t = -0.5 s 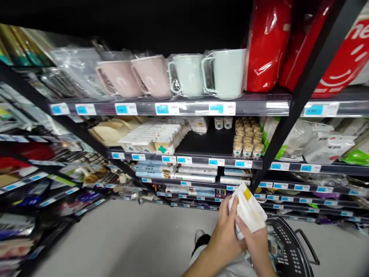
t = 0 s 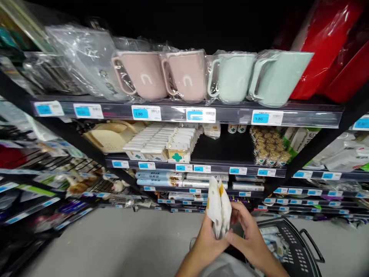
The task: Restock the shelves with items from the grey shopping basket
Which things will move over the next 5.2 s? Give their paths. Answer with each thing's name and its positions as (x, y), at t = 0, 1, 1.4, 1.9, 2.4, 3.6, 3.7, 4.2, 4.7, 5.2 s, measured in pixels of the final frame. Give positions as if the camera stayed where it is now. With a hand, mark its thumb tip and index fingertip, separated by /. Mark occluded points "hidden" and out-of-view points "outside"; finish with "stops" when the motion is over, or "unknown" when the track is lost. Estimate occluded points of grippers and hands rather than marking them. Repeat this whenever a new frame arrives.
white packets with green clover (stack, down to the last one): (219, 206) (180, 186) (185, 178) (161, 184) (149, 188) (152, 202) (152, 203) (151, 202) (149, 201) (155, 186)
white packet with green clover: hidden hidden hidden (167, 179) (171, 174) (199, 144) (198, 144) (203, 132) (193, 130) (193, 130)
left hand: (226, 229)/(221, 204) (169, 193)/(195, 184) (186, 195)/(182, 171) (164, 196)/(174, 182) (144, 194)/(165, 179) (144, 205)/(167, 191) (144, 206)/(168, 192) (142, 205)/(168, 192) (141, 203)/(167, 191) (153, 194)/(166, 187)
right hand: (225, 232)/(225, 206) (195, 191)/(203, 179) (178, 190)/(185, 173) (183, 185)/(185, 178) (187, 178)/(192, 174) (208, 146)/(213, 145) (209, 146)/(214, 146) (216, 129)/(218, 130) (214, 128)/(221, 130) (161, 207)/(162, 191)

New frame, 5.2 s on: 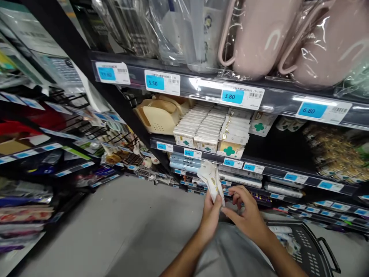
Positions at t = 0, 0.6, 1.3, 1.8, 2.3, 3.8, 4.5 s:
white packets with green clover (stack, down to the last one): (212, 182) (212, 185) (209, 190) (201, 192) (204, 192) (209, 193) (203, 196)
white packet with green clover: hidden (241, 181) (270, 132) (263, 124) (260, 124) (260, 124) hidden
white packet with green clover: hidden hidden hidden hidden hidden (272, 155) (264, 128)
left hand: (219, 193)/(218, 182) (224, 198)/(218, 178) (218, 197)/(213, 179) (210, 198)/(207, 181) (209, 199)/(211, 183) (204, 200)/(216, 185) (197, 202)/(205, 185)
right hand: (226, 208)/(227, 191) (245, 190)/(244, 190) (271, 135)/(274, 139) (265, 128)/(273, 129) (272, 128)/(282, 130) (277, 162)/(282, 164) (265, 131)/(271, 135)

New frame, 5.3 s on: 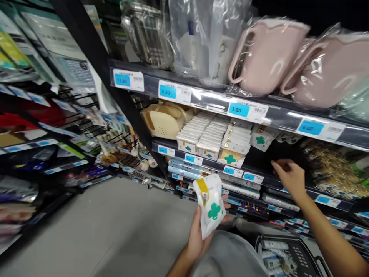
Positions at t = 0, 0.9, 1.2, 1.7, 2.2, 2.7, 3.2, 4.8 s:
white packets with green clover (stack, down to the last one): (210, 204) (264, 182) (276, 149) (265, 138) (263, 138) (262, 137) (263, 137) (260, 140)
left hand: (200, 202)/(216, 190) (218, 202)/(232, 197) (213, 199)/(227, 195) (210, 198)/(223, 193) (207, 202)/(220, 195) (204, 206)/(217, 200) (205, 208)/(218, 202) (263, 221)/(264, 224)
right hand: (269, 161)/(273, 164) (266, 191)/(267, 193) (277, 156)/(281, 158) (266, 143)/(272, 146) (264, 143)/(273, 141) (264, 141)/(270, 140) (263, 142)/(271, 140) (293, 268)/(287, 267)

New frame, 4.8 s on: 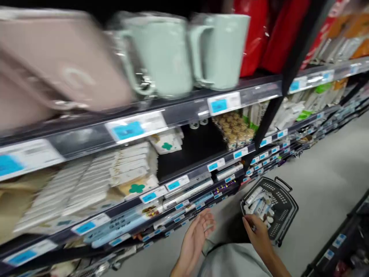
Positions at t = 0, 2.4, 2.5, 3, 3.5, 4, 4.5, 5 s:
blue and white cling film roll: hidden (273, 197) (281, 200) (295, 194) (272, 205) (234, 232) outside outside
left hand: (200, 214)/(209, 210) (274, 202)/(269, 206) (282, 202)/(278, 209) (303, 208)/(296, 210) (297, 233)/(284, 225) (238, 250)/(238, 248) outside outside
right hand: (245, 219)/(243, 220) (293, 248)/(284, 254) (299, 235)/(289, 240) (305, 201)/(292, 202) (277, 215)/(270, 212) (238, 249)/(238, 241) outside outside

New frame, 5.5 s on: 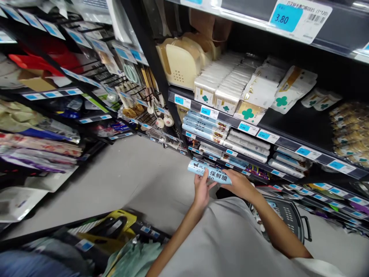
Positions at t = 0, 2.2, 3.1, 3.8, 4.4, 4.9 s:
blue and white cling film roll: (211, 173) (247, 133) hidden hidden hidden hidden
blue and white cling film roll: hidden hidden hidden (272, 222) (258, 215) (268, 221)
left hand: (208, 169)/(206, 169) (196, 186)/(195, 184) (245, 197)/(240, 194) (261, 220)/(253, 218) unknown
right hand: (224, 186)/(221, 170) (255, 141)/(255, 138) (283, 242)/(278, 239) (258, 229)/(257, 231) (252, 211)/(250, 214) (265, 220)/(261, 221)

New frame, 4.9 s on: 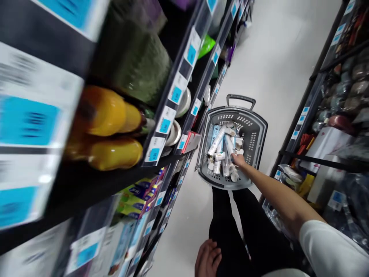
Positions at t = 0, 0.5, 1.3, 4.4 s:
blue and white cling film roll: (231, 155) (240, 220) hidden hidden
left hand: (208, 242)/(208, 241) outside unknown
right hand: (230, 153)/(231, 156) (243, 223)/(244, 223) unknown

